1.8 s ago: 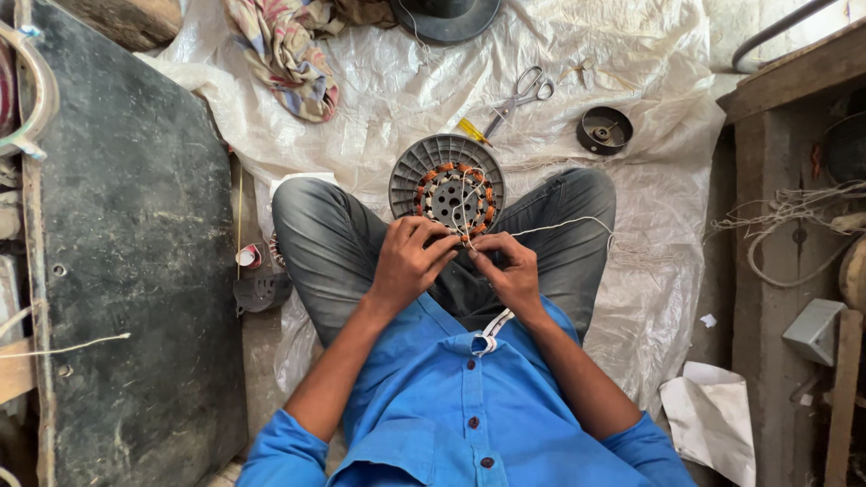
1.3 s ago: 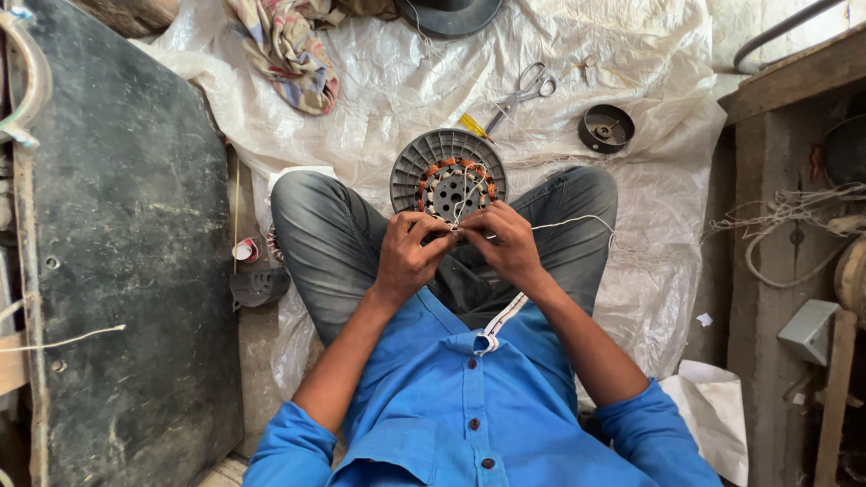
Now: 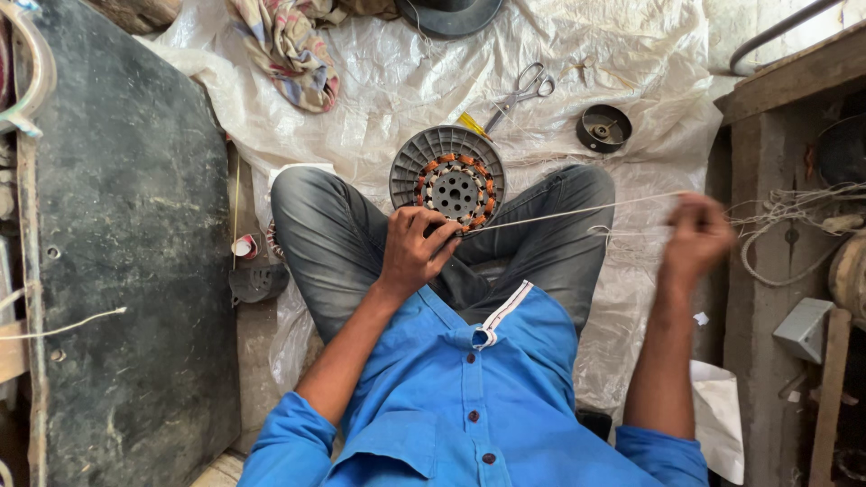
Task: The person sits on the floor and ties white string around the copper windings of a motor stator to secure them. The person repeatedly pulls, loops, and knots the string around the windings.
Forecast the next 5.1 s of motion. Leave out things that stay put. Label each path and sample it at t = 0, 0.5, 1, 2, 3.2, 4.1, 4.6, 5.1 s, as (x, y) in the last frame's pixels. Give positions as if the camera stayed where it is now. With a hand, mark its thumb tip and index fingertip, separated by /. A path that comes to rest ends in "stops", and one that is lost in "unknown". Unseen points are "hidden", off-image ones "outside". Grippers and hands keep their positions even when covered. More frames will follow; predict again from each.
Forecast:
white string: (575, 212) (512, 269) (491, 260) (489, 263) (419, 234) (405, 248) (384, 224) (422, 250)
left hand: (457, 244)/(457, 229) (444, 239)/(446, 224) (431, 234)/(434, 221) (458, 281)/(458, 272) (300, 252)/(298, 244) (354, 241)/(330, 211) (241, 206)/(235, 203) (378, 269)/(388, 252)
right hand: (687, 195)/(677, 204) (459, 269)/(453, 259) (437, 271)/(428, 260) (526, 262)/(525, 253) (545, 219)/(548, 214) (485, 252)/(488, 248) (571, 210)/(577, 205) (511, 248)/(515, 241)

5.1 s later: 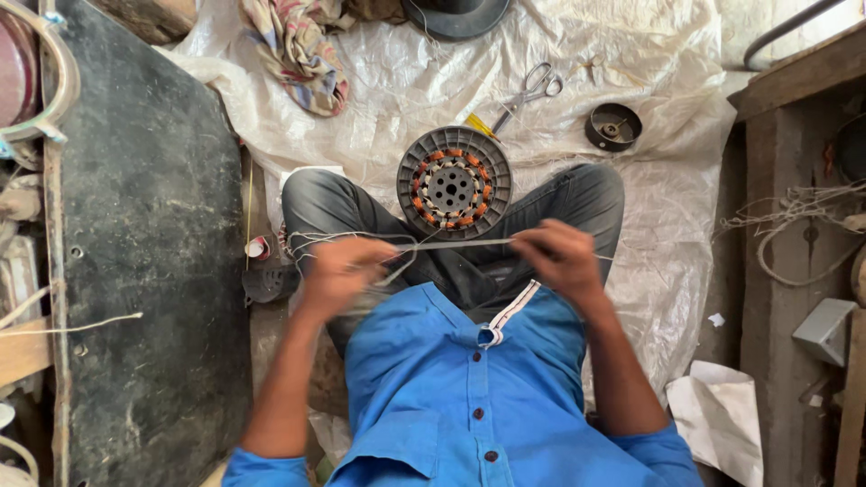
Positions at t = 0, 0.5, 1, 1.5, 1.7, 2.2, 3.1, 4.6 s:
white string: (426, 245) (381, 242) (397, 221) (381, 228) (358, 227) (352, 228) (339, 230) (338, 231)
left hand: (382, 264)/(392, 247) (452, 289)/(450, 255) (370, 206)/(343, 176) (321, 228)/(327, 217) (304, 203)/(276, 188) (405, 247)/(409, 243) (449, 261)/(450, 255) (485, 274)/(489, 263)
right hand: (516, 243)/(519, 236) (456, 275)/(457, 266) (479, 248)/(482, 242) (504, 252)/(506, 245) (498, 248)/(500, 243) (506, 249)/(506, 246) (498, 240)/(504, 237) (495, 242)/(486, 243)

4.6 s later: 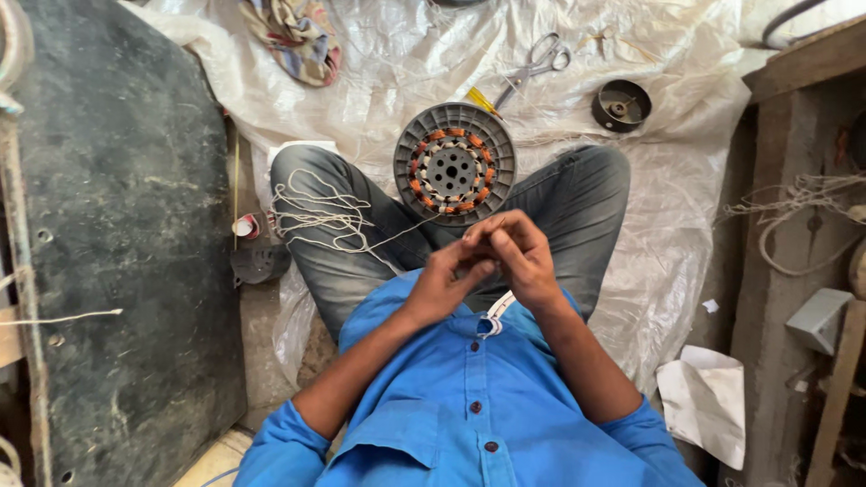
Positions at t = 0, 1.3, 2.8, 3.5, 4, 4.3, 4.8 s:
white string: (336, 221) (339, 219) (344, 217) (340, 221) (367, 226) (381, 224) (419, 236)
left hand: (489, 266)/(492, 253) (444, 236)/(445, 222) (447, 235)/(446, 226) (434, 254)/(446, 257) (429, 234)/(442, 241) (428, 236)/(439, 240) (442, 244)/(448, 245)
right hand: (500, 233)/(491, 234) (473, 197)/(476, 194) (427, 327)/(420, 305) (501, 250)/(492, 247) (575, 202)/(598, 168) (549, 234)/(542, 227) (476, 257)/(481, 237)

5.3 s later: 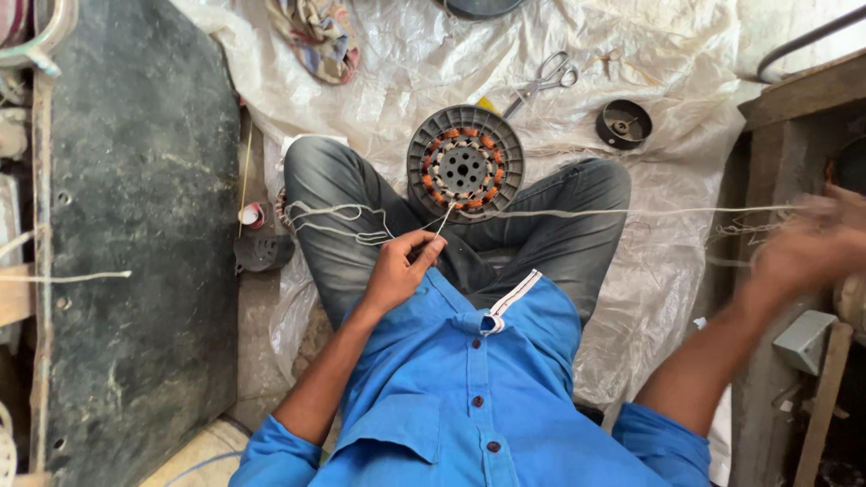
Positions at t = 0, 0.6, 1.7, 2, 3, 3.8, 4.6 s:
white string: (501, 214) (451, 213) (459, 218) (461, 218) (462, 212) (476, 215) (497, 215)
right hand: (724, 210)/(735, 197) (588, 190)/(594, 195) (531, 227)/(544, 207) (502, 217)/(512, 212) (529, 230)/(538, 230) (496, 224)/(504, 220) (489, 225)/(496, 217)

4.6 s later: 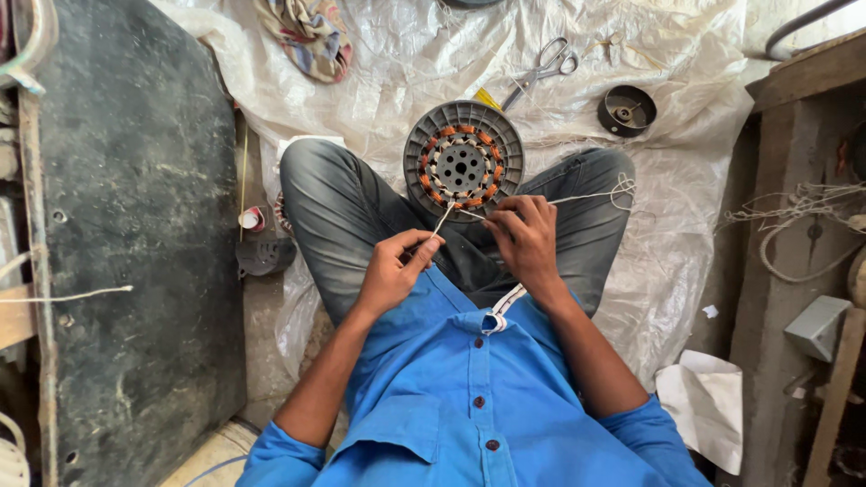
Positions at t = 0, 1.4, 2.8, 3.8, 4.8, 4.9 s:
white string: (494, 214) (542, 199) (539, 199) (565, 212) stops
left hand: (436, 244)/(442, 243) (463, 210)/(462, 195) (465, 220)/(469, 203) (450, 220)/(454, 205) (441, 214)/(449, 200) (441, 214)/(449, 199)
right hand: (486, 223)/(493, 215) (481, 230)/(486, 223) (479, 225)/(486, 214) (455, 263)/(454, 255) (454, 250)/(450, 239) (449, 254)/(447, 244)

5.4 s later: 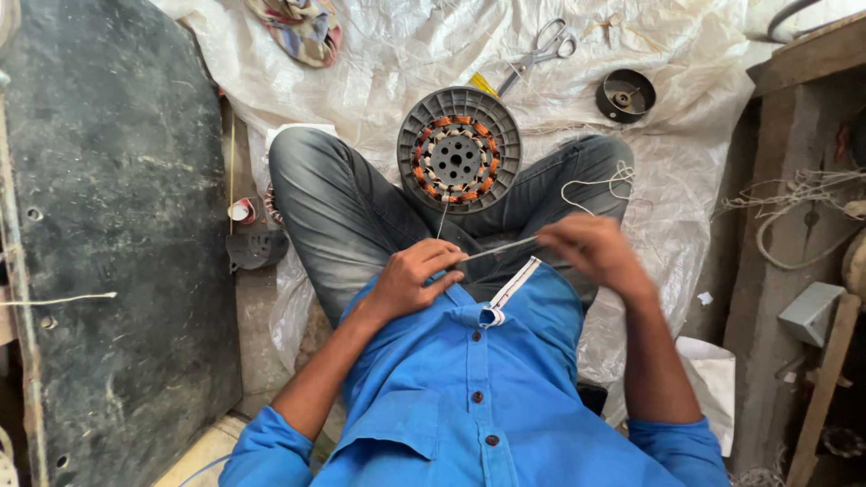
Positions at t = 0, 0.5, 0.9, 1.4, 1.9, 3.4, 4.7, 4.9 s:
white string: (521, 242) (536, 210) (491, 215) (426, 211) (435, 228) (406, 202) (349, 206) (348, 210)
left hand: (460, 277)/(463, 261) (459, 303)/(465, 268) (353, 252)/(351, 237) (285, 205)/(310, 215) (441, 262)/(445, 227) (353, 198)/(367, 208) (411, 225)/(416, 224) (398, 233)/(403, 233)
right hand: (538, 247)/(533, 241) (474, 288)/(476, 281) (603, 188)/(611, 186) (499, 226)/(499, 216) (454, 250)/(457, 240) (509, 223)/(512, 214) (513, 235)/(514, 228) (534, 226)/(537, 216)

